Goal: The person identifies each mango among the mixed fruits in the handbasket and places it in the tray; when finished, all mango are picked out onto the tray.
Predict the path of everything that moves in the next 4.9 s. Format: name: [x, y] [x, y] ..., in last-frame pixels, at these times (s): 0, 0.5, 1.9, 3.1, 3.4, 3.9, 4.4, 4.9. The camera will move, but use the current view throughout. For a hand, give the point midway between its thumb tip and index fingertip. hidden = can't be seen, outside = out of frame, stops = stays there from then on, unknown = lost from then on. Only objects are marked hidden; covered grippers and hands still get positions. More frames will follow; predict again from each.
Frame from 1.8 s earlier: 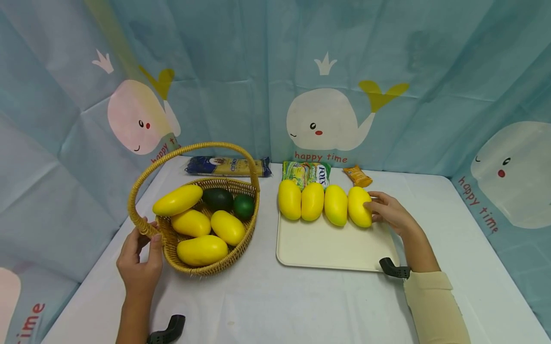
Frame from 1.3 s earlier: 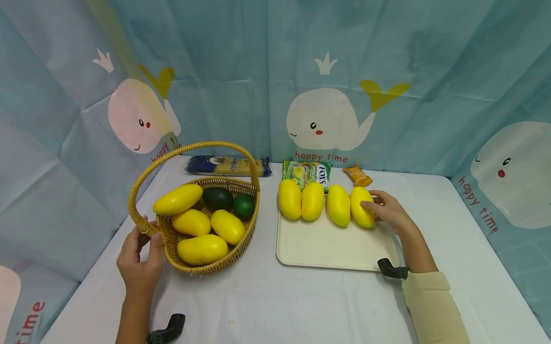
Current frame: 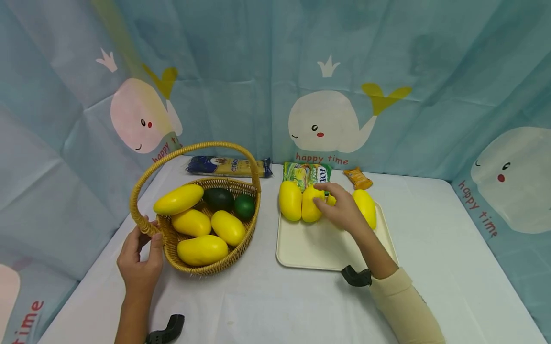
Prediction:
yellow mango: [179, 200] [179, 200] [175, 201] [192, 207] [203, 206] [218, 212] [241, 216] [263, 221]
right hand: [309, 194] [228, 206] [173, 199] [192, 204] [203, 205] [220, 212] [242, 215] [265, 219]

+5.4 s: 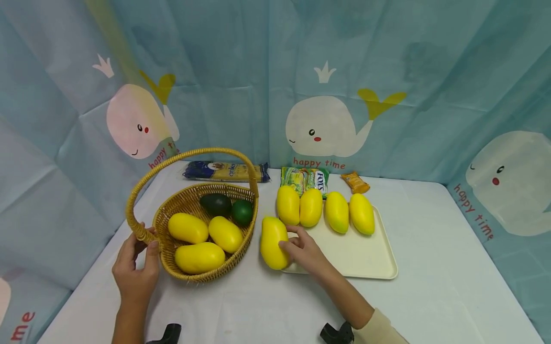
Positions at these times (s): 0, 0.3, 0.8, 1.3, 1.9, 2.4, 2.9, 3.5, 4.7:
yellow mango: [275, 243] [282, 248] stops
yellow mango: [226, 234] [226, 234] [226, 234] [226, 234] [226, 234] [226, 234] [223, 234] [215, 230] [211, 239]
right hand: [276, 236] [283, 242] [289, 240] [291, 238] [292, 235] [264, 230] [214, 227] [202, 221] [199, 228]

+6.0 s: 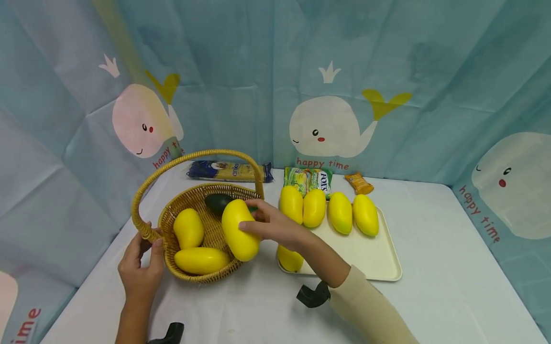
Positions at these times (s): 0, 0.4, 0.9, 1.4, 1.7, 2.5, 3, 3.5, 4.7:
yellow mango: [240, 230] [256, 233] [283, 233] [306, 237] [314, 243] [320, 249] stops
right hand: [236, 214] [253, 216] [281, 218] [305, 223] [312, 229] [317, 234] [316, 235] [317, 234] [219, 228]

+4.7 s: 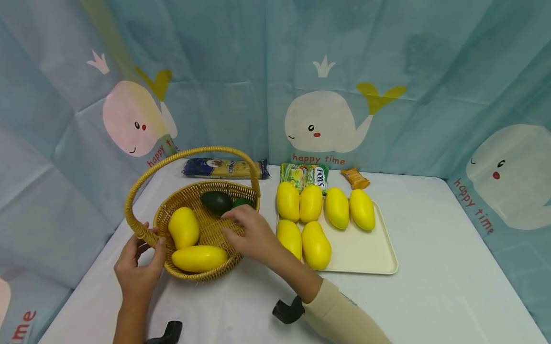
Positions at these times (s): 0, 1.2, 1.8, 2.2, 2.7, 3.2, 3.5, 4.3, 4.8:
yellow mango: [183, 227] [191, 213] [180, 221] [191, 220] [213, 221] [247, 227] [274, 226] [325, 229] [345, 238]
right hand: [216, 226] [180, 203] [176, 225] [185, 220] [211, 219] [246, 225] [275, 224] [328, 226] [348, 234]

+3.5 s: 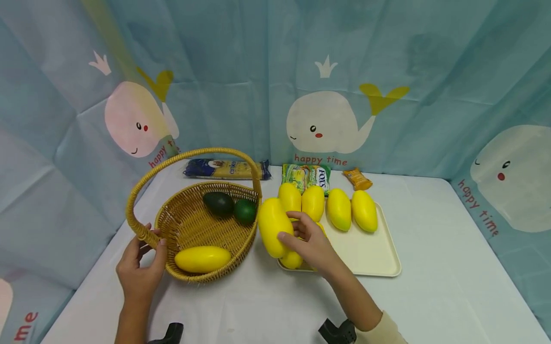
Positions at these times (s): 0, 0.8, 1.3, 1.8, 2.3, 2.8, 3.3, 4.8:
yellow mango: [275, 227] [328, 231] [348, 240] [347, 250] stops
yellow mango: [202, 259] [202, 259] [202, 259] [202, 259] [202, 259] [202, 259] [202, 259] [196, 248]
right hand: [276, 225] [330, 228] [350, 236] [347, 245] [347, 246] [347, 234] [258, 241] [189, 242]

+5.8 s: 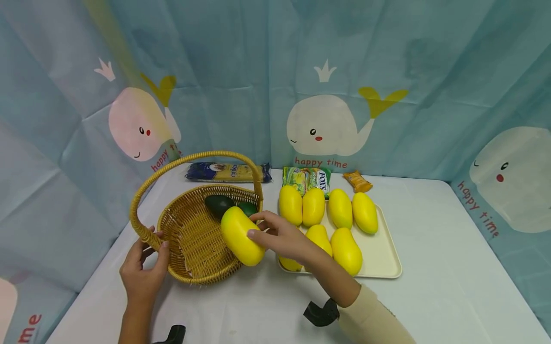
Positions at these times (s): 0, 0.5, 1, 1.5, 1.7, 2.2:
yellow mango: [243, 236] [284, 239] [330, 235] [365, 237] [374, 242] [381, 255]
right hand: [243, 228] [286, 230] [335, 230] [373, 232] [382, 237] [385, 250]

